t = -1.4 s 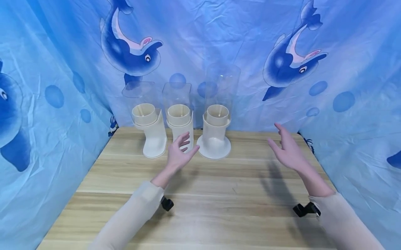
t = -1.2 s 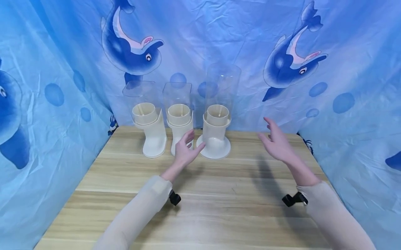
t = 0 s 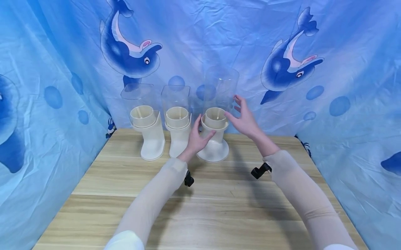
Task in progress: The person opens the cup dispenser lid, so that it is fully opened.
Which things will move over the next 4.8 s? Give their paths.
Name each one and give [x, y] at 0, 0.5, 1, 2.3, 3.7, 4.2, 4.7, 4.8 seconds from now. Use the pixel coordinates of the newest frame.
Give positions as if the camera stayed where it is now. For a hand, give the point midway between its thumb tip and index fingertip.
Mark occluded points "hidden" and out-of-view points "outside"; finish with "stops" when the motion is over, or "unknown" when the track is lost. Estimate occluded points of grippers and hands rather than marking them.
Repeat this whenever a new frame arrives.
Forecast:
cream cup dispenser stand with round base: [214, 135] [214, 135] [217, 139] [221, 162] [218, 180] stops
clear cylindrical dispenser lid: [219, 96] [220, 96] [224, 97] [235, 113] [227, 135] stops
left hand: [204, 122] [204, 121] [207, 123] [210, 143] [204, 164] [205, 162] stops
right hand: [228, 103] [225, 103] [229, 105] [243, 126] [236, 148] [237, 150] stops

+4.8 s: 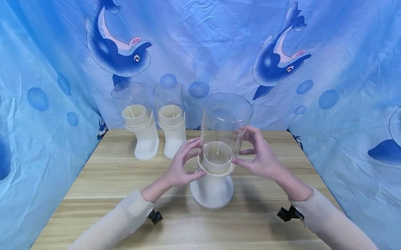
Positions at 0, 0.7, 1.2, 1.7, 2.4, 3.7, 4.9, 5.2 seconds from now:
right hand: [234, 146] [234, 149] [233, 149] [235, 146] [237, 144] [236, 130] [224, 120] [225, 120]

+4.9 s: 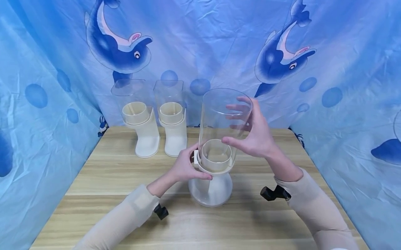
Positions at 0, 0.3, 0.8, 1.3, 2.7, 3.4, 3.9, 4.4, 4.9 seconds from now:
clear cylindrical dispenser lid: [222, 128] [222, 128] [223, 127] [237, 116] [272, 123] [272, 124] [270, 126] [274, 126] [266, 128]
left hand: [207, 161] [207, 161] [207, 161] [206, 160] [208, 151] [207, 149] [211, 148] stops
right hand: [226, 119] [227, 119] [227, 119] [243, 106] [282, 111] [281, 113] [280, 114] [283, 113] [275, 113]

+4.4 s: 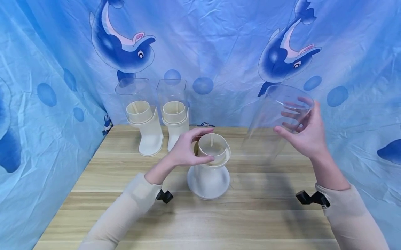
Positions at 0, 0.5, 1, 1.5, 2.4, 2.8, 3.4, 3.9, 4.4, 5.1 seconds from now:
cream cup dispenser stand with round base: [211, 167] [211, 170] [211, 170] [210, 170] [205, 166] [206, 164] [214, 151] [214, 135] [215, 132] [209, 136]
clear cylindrical dispenser lid: [276, 125] [268, 128] [258, 129] [250, 129] stops
left hand: [211, 145] [214, 146] [213, 145] [211, 147] [209, 144] [209, 141] [216, 124] [214, 110] [215, 107] [196, 89]
right hand: [286, 112] [278, 112] [263, 117] [254, 120] [253, 115] [250, 117] stops

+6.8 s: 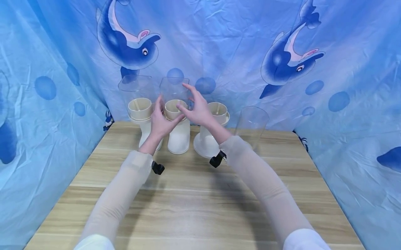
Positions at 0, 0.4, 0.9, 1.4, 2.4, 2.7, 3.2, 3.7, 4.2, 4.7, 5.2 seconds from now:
cream cup dispenser with clear D-shaped cover: [177, 117] [177, 116] [184, 124] [210, 143] [223, 155] [223, 157] [223, 157] stops
left hand: [168, 103] [170, 104] [175, 111] [198, 134] [213, 149] [212, 151] [211, 152] [205, 142] stops
right hand: [176, 93] [179, 94] [189, 97] [222, 121] [239, 140] [238, 143] [238, 142] [240, 138] [240, 137] [240, 138] [245, 133]

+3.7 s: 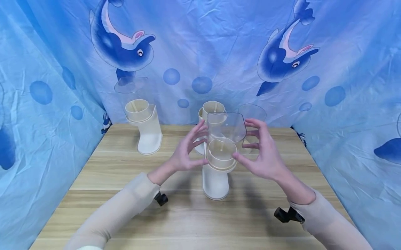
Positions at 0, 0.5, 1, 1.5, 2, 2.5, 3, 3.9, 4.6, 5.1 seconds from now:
right hand: [237, 137] [236, 136] [237, 136] [242, 131] [241, 126] [242, 124] [243, 125] stops

